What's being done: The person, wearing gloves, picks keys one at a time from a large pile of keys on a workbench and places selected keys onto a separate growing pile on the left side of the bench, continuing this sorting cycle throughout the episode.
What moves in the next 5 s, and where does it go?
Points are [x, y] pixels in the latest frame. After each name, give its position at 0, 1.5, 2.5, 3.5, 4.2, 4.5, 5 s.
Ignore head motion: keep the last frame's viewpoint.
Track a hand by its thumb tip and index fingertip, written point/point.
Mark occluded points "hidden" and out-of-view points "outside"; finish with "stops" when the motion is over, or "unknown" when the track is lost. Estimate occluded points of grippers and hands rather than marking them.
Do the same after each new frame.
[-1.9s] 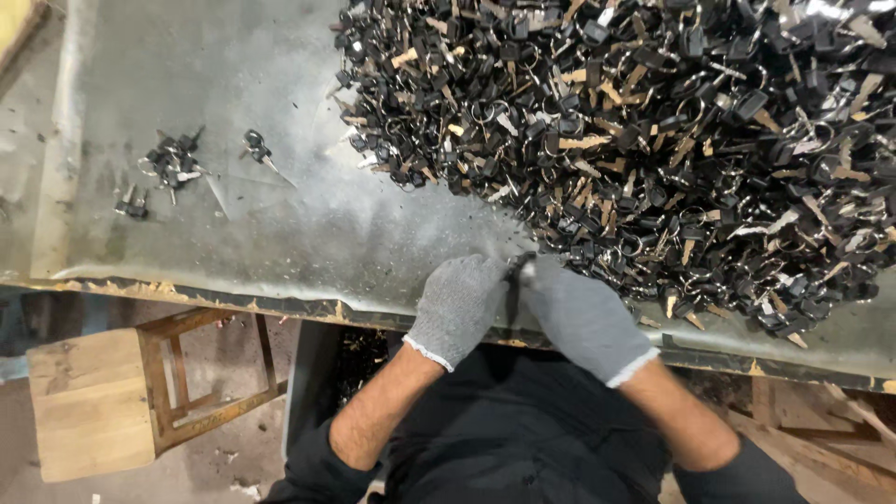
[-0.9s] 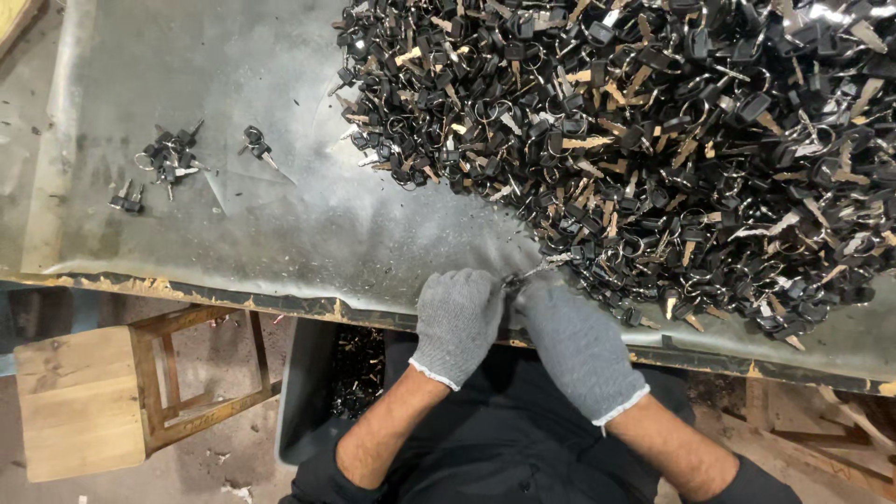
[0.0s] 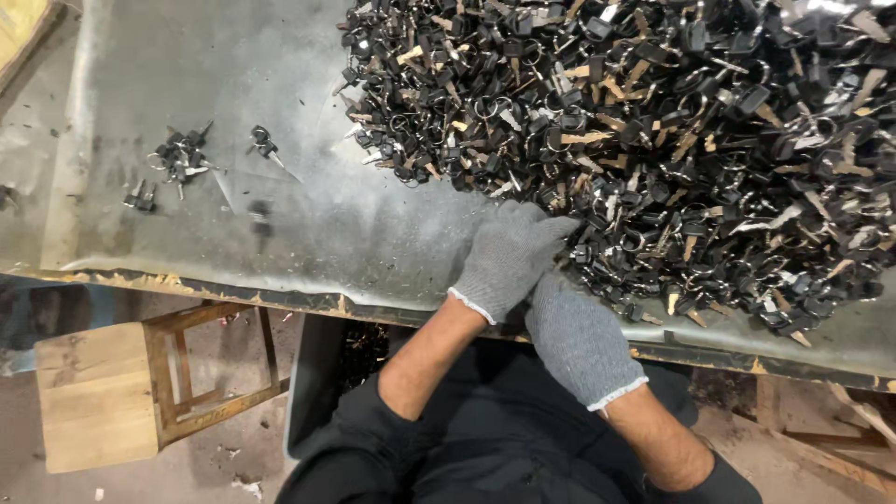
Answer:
black-headed keys on a ring: [260, 218] [195, 207] stops
small metal lock cylinder: hidden [517, 279] hidden [518, 282] [533, 304] [518, 304] [517, 287]
left hand: [557, 245]/[564, 227] [496, 289]/[495, 273] [487, 293]/[501, 258] [491, 291]/[483, 293] [506, 293]/[488, 256] [492, 288]/[486, 264] [491, 289]/[484, 270]
right hand: [535, 314]/[548, 301] [520, 301]/[536, 291] [523, 300]/[534, 295] [524, 299]/[533, 269] [531, 326]/[537, 308] [522, 328]/[529, 314] [513, 309]/[528, 276]

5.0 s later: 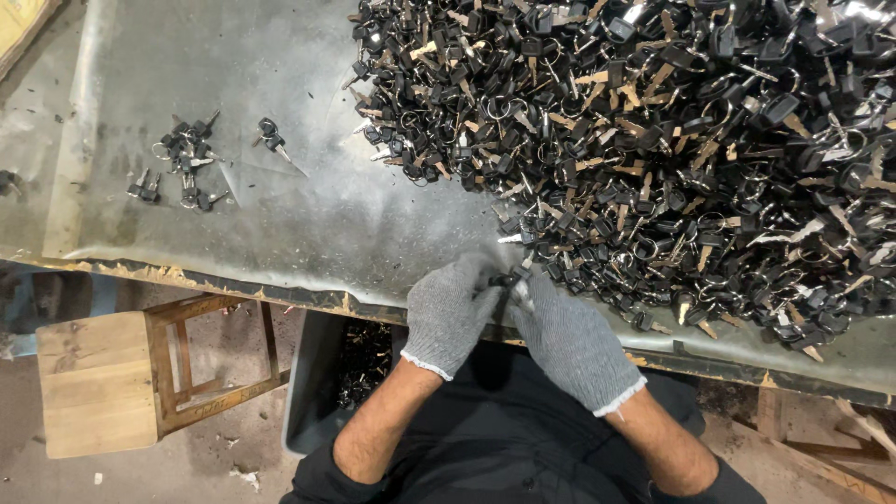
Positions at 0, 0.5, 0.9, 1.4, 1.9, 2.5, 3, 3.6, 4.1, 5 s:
black-headed keys on a ring: [507, 280] [504, 266] [505, 260] [511, 267] [511, 273] [510, 262] [514, 270] [387, 216] [271, 159] [271, 159]
black-headed keys on a ring: hidden hidden hidden hidden hidden hidden hidden hidden [516, 280] [511, 260]
left hand: [496, 291]/[490, 272] [489, 287]/[486, 280] [486, 282]/[488, 279] [497, 286]/[494, 275] [495, 292]/[496, 280] [494, 293]/[493, 278] [497, 303]/[488, 304] [462, 272]/[464, 265] [508, 297]/[515, 274] [491, 283]/[493, 280]
right hand: [518, 312]/[534, 279] [523, 299]/[527, 282] [532, 288]/[538, 273] [526, 303]/[540, 289] [522, 296]/[541, 287] [518, 302]/[528, 288] [520, 313]/[531, 286] [519, 312]/[529, 256] [534, 320]/[533, 299] [535, 295]/[541, 284]

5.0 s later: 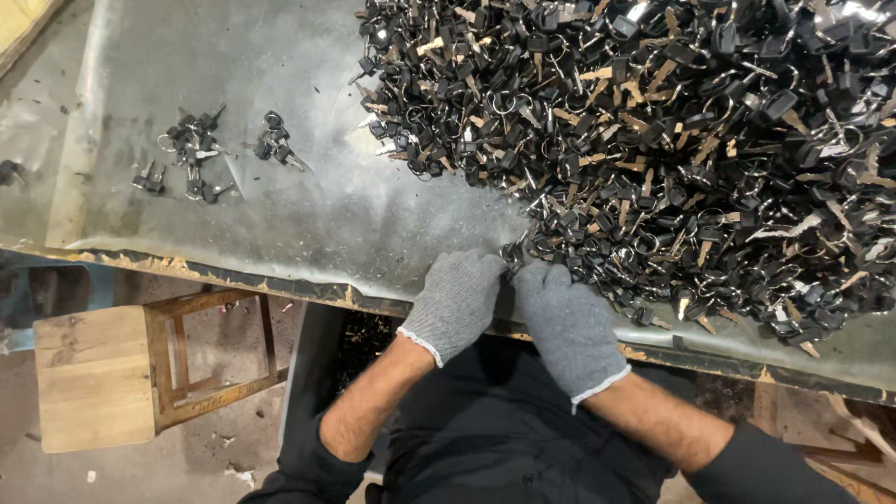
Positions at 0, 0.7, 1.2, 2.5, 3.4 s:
black-headed keys on a ring: [512, 256] [519, 262] [519, 257] [514, 258] [522, 277]
right hand: [536, 291]/[541, 280] [534, 300]/[542, 277] [533, 289]/[544, 278] [529, 295]/[539, 276] [538, 313]/[545, 298]

